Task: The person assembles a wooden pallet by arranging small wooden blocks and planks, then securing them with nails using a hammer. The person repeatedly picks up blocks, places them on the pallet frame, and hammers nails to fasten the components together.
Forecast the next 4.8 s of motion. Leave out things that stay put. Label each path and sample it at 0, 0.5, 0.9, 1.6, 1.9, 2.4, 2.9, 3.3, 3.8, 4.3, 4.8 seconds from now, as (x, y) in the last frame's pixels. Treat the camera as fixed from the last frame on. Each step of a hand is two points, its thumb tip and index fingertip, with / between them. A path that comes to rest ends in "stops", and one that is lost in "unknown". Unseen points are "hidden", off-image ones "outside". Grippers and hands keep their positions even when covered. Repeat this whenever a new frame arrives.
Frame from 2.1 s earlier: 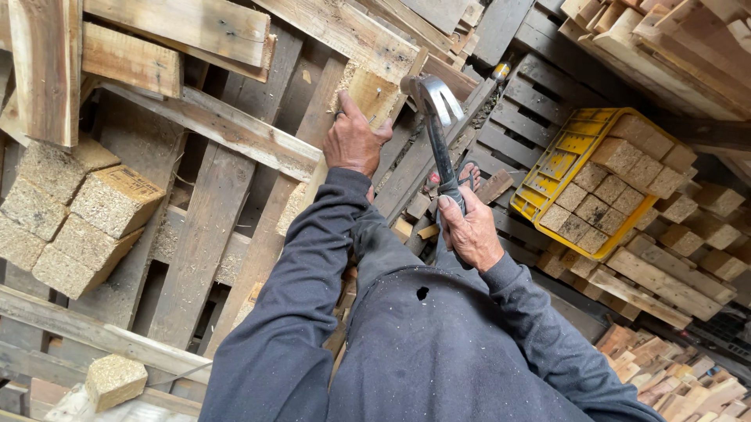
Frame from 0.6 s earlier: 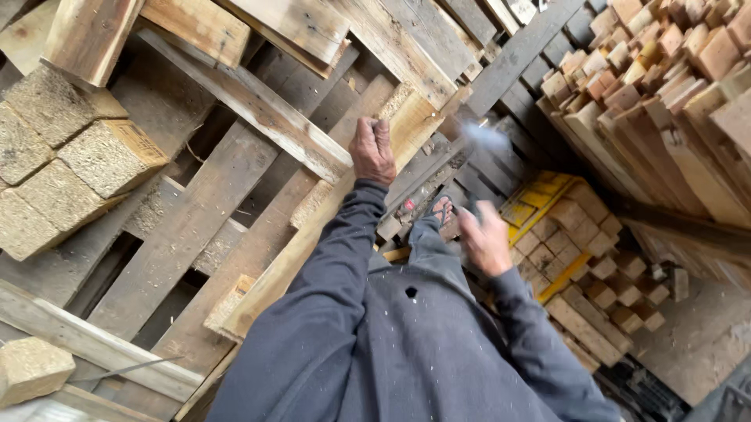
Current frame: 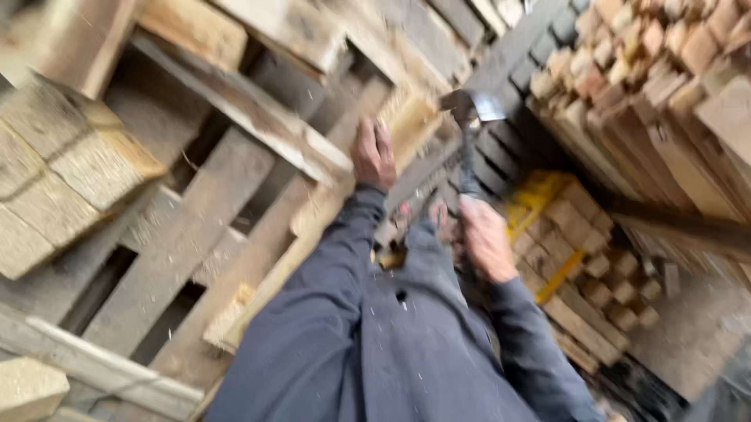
claw hammer with dark handle: (468, 162) (459, 168) (444, 171) (483, 172) (505, 141) (599, 90) (616, 144) (462, 155) (455, 180) (438, 227) (444, 255)
long pale wooden plank: (329, 217) (329, 217) (329, 217) (329, 217) (329, 217) (329, 217) (329, 217) (329, 217) (329, 217) (343, 225) (338, 222)
handful of steel nails: hidden hidden (373, 124) (395, 123) (382, 120) (363, 116) (342, 111) hidden hidden hidden hidden
left hand: (383, 126)/(379, 134) (386, 122)/(380, 131) (387, 115)/(380, 121) (403, 122)/(400, 116) (381, 113)/(383, 92) (335, 88)/(349, 94) (338, 96)/(339, 97) (341, 89)/(338, 88) (334, 83)/(346, 102) (340, 250)/(281, 220) (325, 221)/(288, 207)
right hand: (464, 202)/(459, 215) (454, 211)/(455, 228) (442, 208)/(443, 218) (467, 221)/(463, 225) (489, 202)/(481, 202) (544, 190)/(519, 186) (564, 173)/(537, 171) (461, 203)/(464, 216) (444, 222)/(443, 237) (440, 267)/(439, 278) (453, 289)/(459, 291)

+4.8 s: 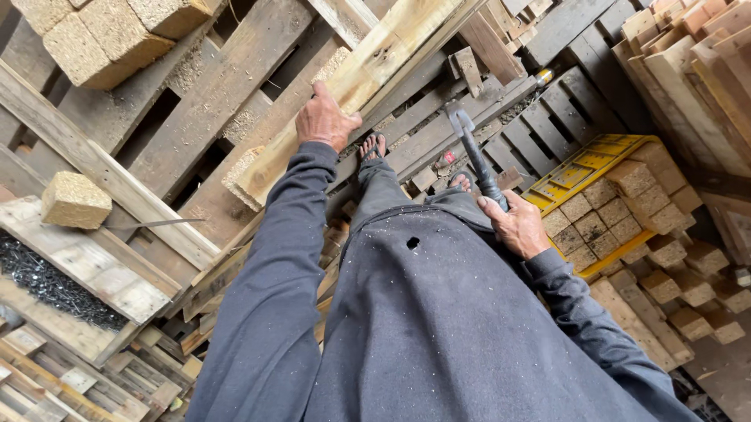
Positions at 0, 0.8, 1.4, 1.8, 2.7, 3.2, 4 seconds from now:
claw hammer with dark handle: (478, 162) (396, 188) (381, 171) (410, 183) (421, 111) (413, 128) (420, 114)
handful of steel nails: hidden hidden hidden hidden (340, 107) (329, 95) (351, 84)
left hand: (357, 112)/(322, 89) (367, 125)/(335, 100) (371, 129)/(337, 106) (367, 116)/(333, 93) (337, 83)/(341, 81) (332, 74)/(338, 76) (363, 69)/(360, 67)
right hand: (481, 199)/(488, 208) (426, 216)/(434, 199) (400, 193)/(413, 182) (444, 213)/(453, 200) (426, 149)/(432, 163) (412, 167)/(416, 182) (428, 161)/(433, 172)

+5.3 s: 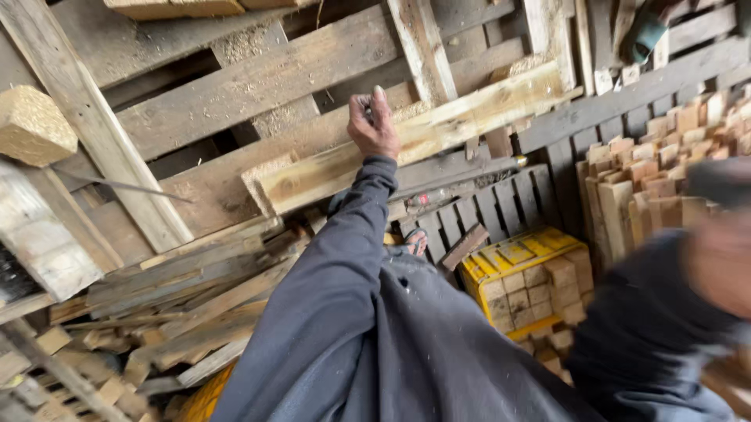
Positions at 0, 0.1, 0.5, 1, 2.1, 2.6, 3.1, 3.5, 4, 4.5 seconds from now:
claw hammer with dark handle: (722, 178) (720, 191) (622, 176) (591, 131) (475, 160) (454, 177) (457, 180) (467, 185) (482, 164) (454, 191)
handful of steel nails: (367, 110) (369, 111) (370, 109) hidden (374, 177) (386, 166) (388, 136) (392, 147) (356, 114) (353, 111)
left hand: (376, 85)/(377, 104) (379, 88)/(374, 103) (375, 95)/(372, 99) (374, 83)/(373, 90) (361, 144)/(374, 141) (382, 134)/(387, 141) (408, 136)/(404, 130) (407, 135)/(408, 126) (363, 94)/(355, 99) (356, 98)/(347, 101)
right hand: (692, 222)/(647, 213) (653, 239)/(620, 222) (611, 210)/(570, 192) (546, 183)/(537, 193) (468, 211)/(465, 218) (451, 220)/(451, 224) (453, 227)/(451, 233) (462, 227)/(461, 233) (482, 215)/(481, 219) (459, 213)/(458, 225)

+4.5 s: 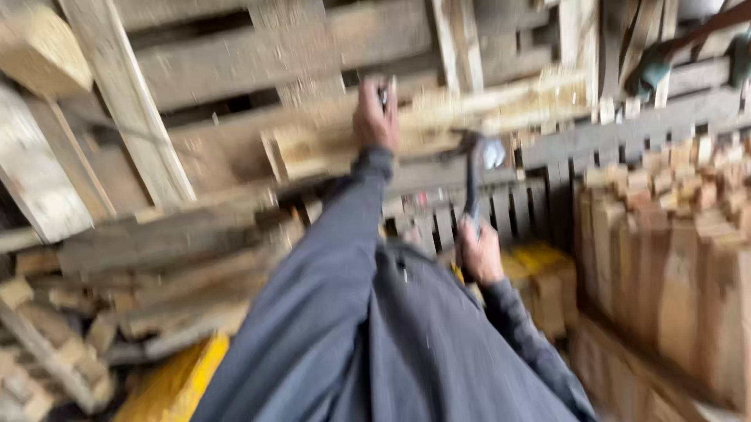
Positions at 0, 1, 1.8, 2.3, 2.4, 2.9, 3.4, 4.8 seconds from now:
claw hammer with dark handle: (473, 188) (456, 165) (415, 156) (428, 165) (426, 174) (314, 127) (294, 146) (376, 189)
chipboard block: (279, 138) (279, 138) (304, 129) stops
handful of steel nails: (383, 96) hidden hidden (275, 176) (270, 176) hidden hidden hidden
left hand: (388, 83)/(378, 85) (296, 131)/(292, 126) (324, 182)/(283, 115) (298, 178)/(283, 153) (295, 170)/(288, 159) (303, 148)/(291, 153) (304, 142)/(301, 149) (311, 147)/(308, 147)
right hand: (476, 209)/(472, 222) (455, 205)/(457, 214) (419, 196)/(427, 206) (427, 210)/(432, 216) (426, 219)/(431, 225) (343, 172)/(358, 171) (328, 164)/(356, 165) (427, 203)/(417, 175)

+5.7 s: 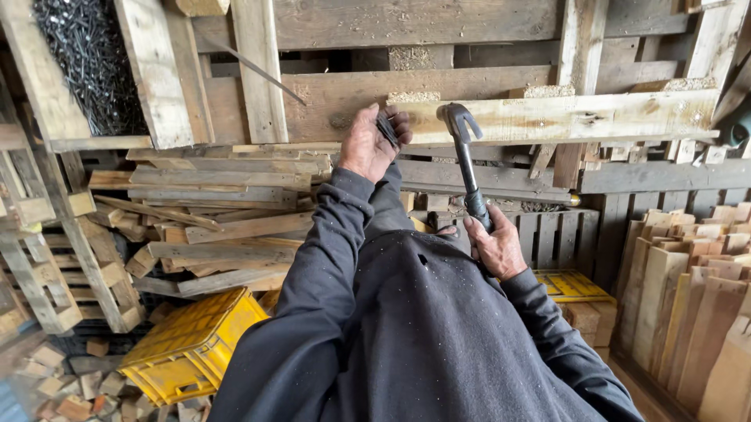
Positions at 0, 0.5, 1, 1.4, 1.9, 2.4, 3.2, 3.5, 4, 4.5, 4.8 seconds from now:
claw hammer with dark handle: (466, 170) (465, 180) (461, 179) (461, 178) (474, 174) (502, 156) (555, 180) outside (542, 130) (510, 141) (482, 166)
handful of steel nails: (387, 130) (401, 138) (396, 137) (405, 110) (415, 123) (407, 114) hidden hidden hidden (381, 152) (390, 145)
left hand: (374, 109)/(392, 112) (397, 116)/(401, 116) (394, 106)/(404, 111) (427, 111)/(427, 109) (434, 119)/(434, 111) (421, 99)/(423, 88) (375, 85)/(371, 81) (368, 65)/(375, 64) (368, 60)/(365, 70) (377, 126)/(381, 131) (395, 118)/(396, 122)
right hand: (467, 220)/(471, 209) (465, 222)/(469, 222) (459, 221)/(462, 222) (458, 218)/(459, 220) (473, 217)/(472, 229) (492, 205)/(487, 209) (510, 211)/(500, 203) (682, 189)/(641, 173) (511, 200)/(505, 203) (498, 197)/(498, 208) (478, 205)/(479, 215)

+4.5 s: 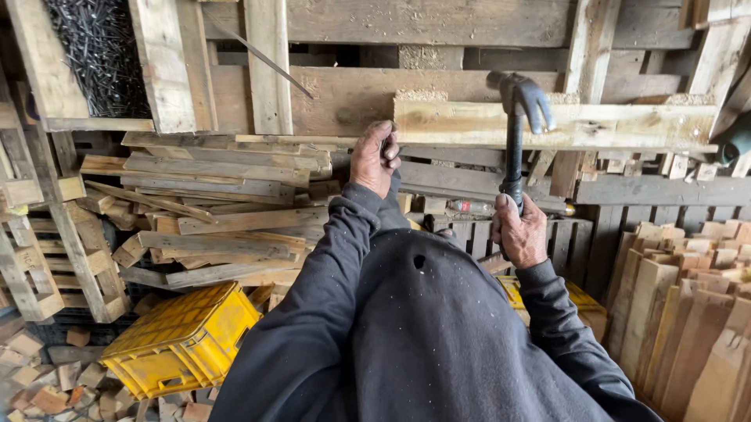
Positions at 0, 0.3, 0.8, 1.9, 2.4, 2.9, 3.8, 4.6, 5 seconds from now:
claw hammer with dark handle: (514, 147) (485, 170) (474, 167) (558, 118) (630, 97) (481, 182) outside stops
long pale wooden plank: (554, 127) (554, 127) (554, 127) (554, 127) (554, 127) (554, 127) (557, 157) (431, 415) hidden
chipboard block: (678, 100) (678, 100) (678, 100) hidden hidden hidden (698, 123) hidden hidden
chipboard block: (560, 98) (560, 98) (560, 98) (560, 98) (560, 98) (560, 106) (561, 120) hidden hidden
chipboard block: (421, 96) (421, 96) (421, 96) (421, 96) (421, 96) (421, 96) (419, 121) (466, 400) hidden
handful of steel nails: (386, 150) (396, 144) hidden hidden hidden hidden (407, 152) hidden hidden
left hand: (384, 124)/(387, 129) (402, 118)/(403, 122) (416, 118)/(419, 111) (363, 72)/(366, 85) (359, 73)/(368, 87) (357, 85)/(368, 95) (409, 111)/(413, 124) (509, 230)/(500, 239) (505, 156)/(501, 169)
right hand: (500, 201)/(498, 212) (479, 208)/(480, 218) (473, 212)/(475, 220) (530, 194)/(517, 202) (570, 190)/(555, 186) (475, 218)/(481, 220) (543, 145)/(586, 161) (439, 391)/(425, 393) (490, 354)/(481, 356)

